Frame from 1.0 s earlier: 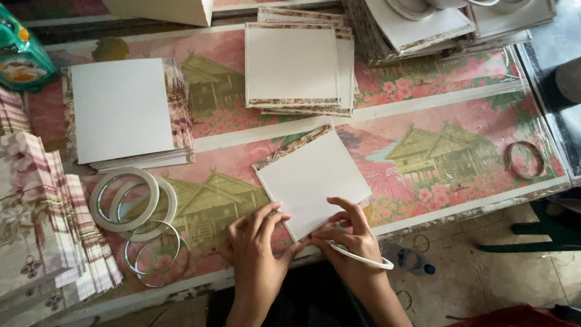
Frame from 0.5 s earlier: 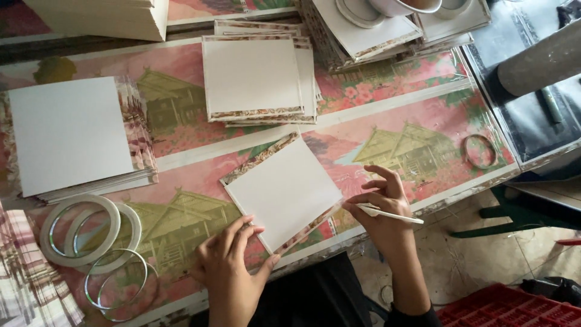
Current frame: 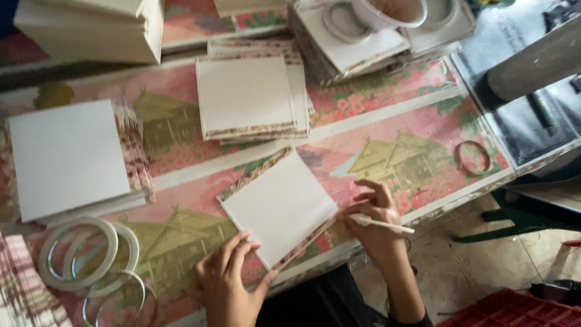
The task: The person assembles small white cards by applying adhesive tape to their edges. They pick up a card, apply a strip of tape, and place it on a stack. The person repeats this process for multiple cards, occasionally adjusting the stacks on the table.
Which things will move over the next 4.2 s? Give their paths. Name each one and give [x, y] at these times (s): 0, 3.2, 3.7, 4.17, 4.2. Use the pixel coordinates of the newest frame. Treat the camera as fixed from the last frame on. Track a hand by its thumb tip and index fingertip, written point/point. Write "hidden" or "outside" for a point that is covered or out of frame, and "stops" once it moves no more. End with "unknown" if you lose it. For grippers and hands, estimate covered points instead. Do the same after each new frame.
thin white tape roll: [381, 223] hidden hidden [281, 277] [280, 277]
left hand: [276, 272]/[260, 247] [258, 250]/[258, 234] [249, 250]/[256, 237] [260, 258]/[255, 238] [260, 258]/[255, 239]

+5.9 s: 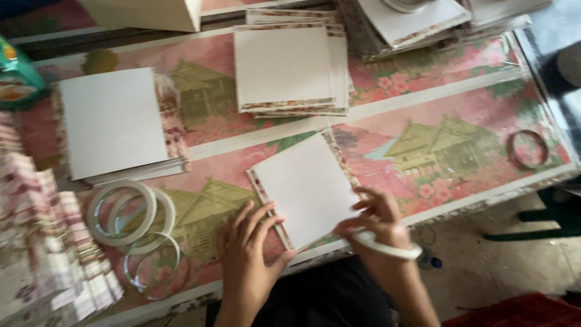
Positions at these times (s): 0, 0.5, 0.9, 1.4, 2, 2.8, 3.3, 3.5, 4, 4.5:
white card with floral border: [304, 189] [308, 189] [307, 190] [320, 186] [317, 186] [316, 187] [316, 187] [313, 187] [299, 180] [299, 181]
thin white tape roll: [388, 246] [419, 221] [406, 235] [347, 283] [364, 285] [395, 245] [424, 211] [416, 215] [387, 245] [394, 255]
left hand: [293, 254]/[283, 221] [293, 253]/[283, 220] [289, 251]/[280, 220] [300, 238]/[297, 233] [306, 251]/[296, 234] [309, 252]/[297, 248] [309, 255]/[295, 248] [307, 254]/[293, 244] [307, 224]/[291, 204] [346, 224]/[332, 198]
right hand: [337, 231]/[340, 228] [372, 206]/[378, 204] [366, 211]/[374, 208] [309, 256]/[309, 250] [322, 257]/[322, 252] [342, 234]/[346, 224] [381, 198]/[386, 196] [379, 200]/[381, 197] [353, 221]/[353, 223] [357, 229]/[357, 225]

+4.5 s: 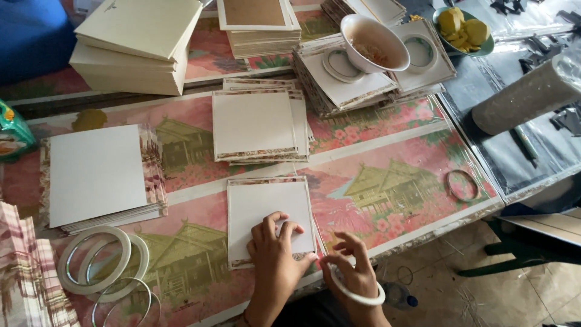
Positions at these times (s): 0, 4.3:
white card with floral border: [271, 221] [271, 119]
white card with floral border: [97, 175] [145, 144]
left hand: [315, 260]/[300, 235] [138, 179]/[139, 177]
right hand: [323, 263]/[323, 259] [427, 291]/[434, 305]

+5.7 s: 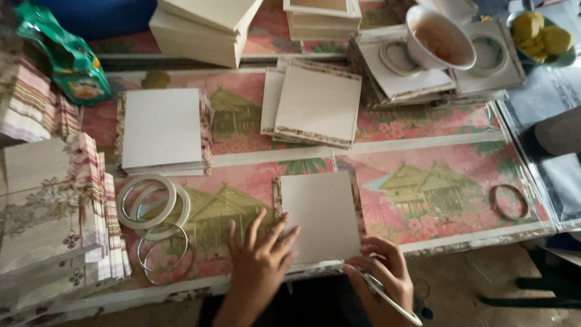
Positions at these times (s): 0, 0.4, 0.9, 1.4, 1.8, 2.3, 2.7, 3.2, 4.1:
white card with floral border: [320, 218] [318, 218] [319, 215] [318, 215] [319, 214] [317, 215] [318, 217] [316, 216] [321, 201]
thin white tape roll: [390, 298] [361, 281] [345, 283] [343, 283] [343, 281] [382, 278] [418, 270] [407, 266] [348, 287]
left hand: [296, 253]/[299, 228] [291, 254]/[286, 250] [285, 262]/[287, 251] [287, 263]/[288, 253] [288, 265]/[288, 253] [290, 267]/[287, 255] [290, 267]/[287, 256] [290, 267]/[286, 256] [302, 244]/[297, 232]
right hand: [350, 266]/[350, 263] [319, 262]/[323, 261] [303, 268]/[308, 269] [300, 269]/[305, 269] [302, 268]/[305, 269] [338, 258]/[341, 255] [373, 248]/[378, 248] [368, 246]/[372, 246] [313, 263]/[315, 260]

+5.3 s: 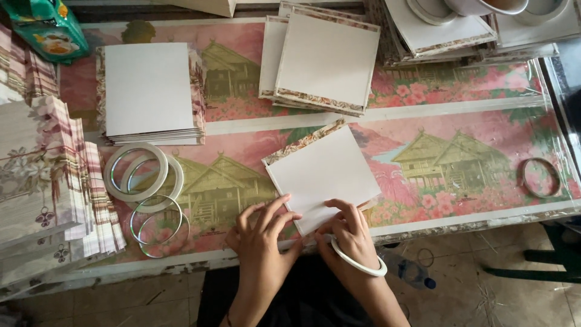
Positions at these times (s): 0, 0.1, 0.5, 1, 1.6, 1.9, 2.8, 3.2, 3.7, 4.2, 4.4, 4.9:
thin white tape roll: [358, 257] [358, 257] [377, 244] [432, 212] [403, 240] [342, 263] [359, 261] [369, 258] [437, 225] [420, 223] [409, 226] [339, 267]
left hand: [302, 240]/[301, 221] [302, 242]/[300, 221] [301, 240]/[301, 221] [306, 238]/[301, 221] [282, 226]/[273, 207] [295, 222]/[284, 198] [301, 248]/[297, 221] [311, 243]/[297, 222] [308, 248]/[297, 224] [304, 246]/[297, 220] [304, 245]/[295, 219] [288, 220]/[280, 204]
right hand: [321, 233]/[324, 232] [318, 235]/[329, 236] [329, 231]/[331, 223] [387, 196]/[392, 197] [368, 226]/[366, 227] [312, 241]/[313, 244] [319, 240]/[322, 242] [325, 240]/[327, 232] [388, 204]/[391, 203] [382, 199]/[382, 202] [382, 202]/[382, 201] [305, 242]/[307, 241]

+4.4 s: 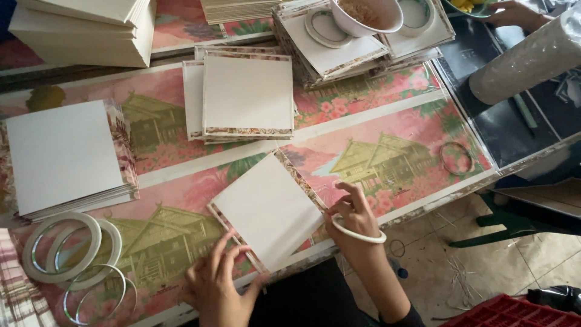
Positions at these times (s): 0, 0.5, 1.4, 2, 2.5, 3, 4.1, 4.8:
white card with floral border: [269, 210] [265, 209] [265, 211] [265, 213] [267, 212] [265, 211] [235, 198] [240, 221]
thin white tape roll: [359, 231] [299, 290] [319, 279] [339, 258] [371, 216] [367, 214] hidden [351, 274]
left hand: [265, 276]/[251, 253] [244, 255]/[231, 242] [261, 276]/[247, 249] [269, 278]/[248, 251] [269, 277]/[248, 250] [269, 277]/[247, 250] [230, 235]/[210, 227] [302, 271]/[273, 224]
right hand: [330, 214]/[330, 213] [262, 274]/[264, 273] [276, 265]/[277, 261] [290, 257]/[291, 247] [327, 213]/[328, 211] [325, 210]/[326, 207] unknown

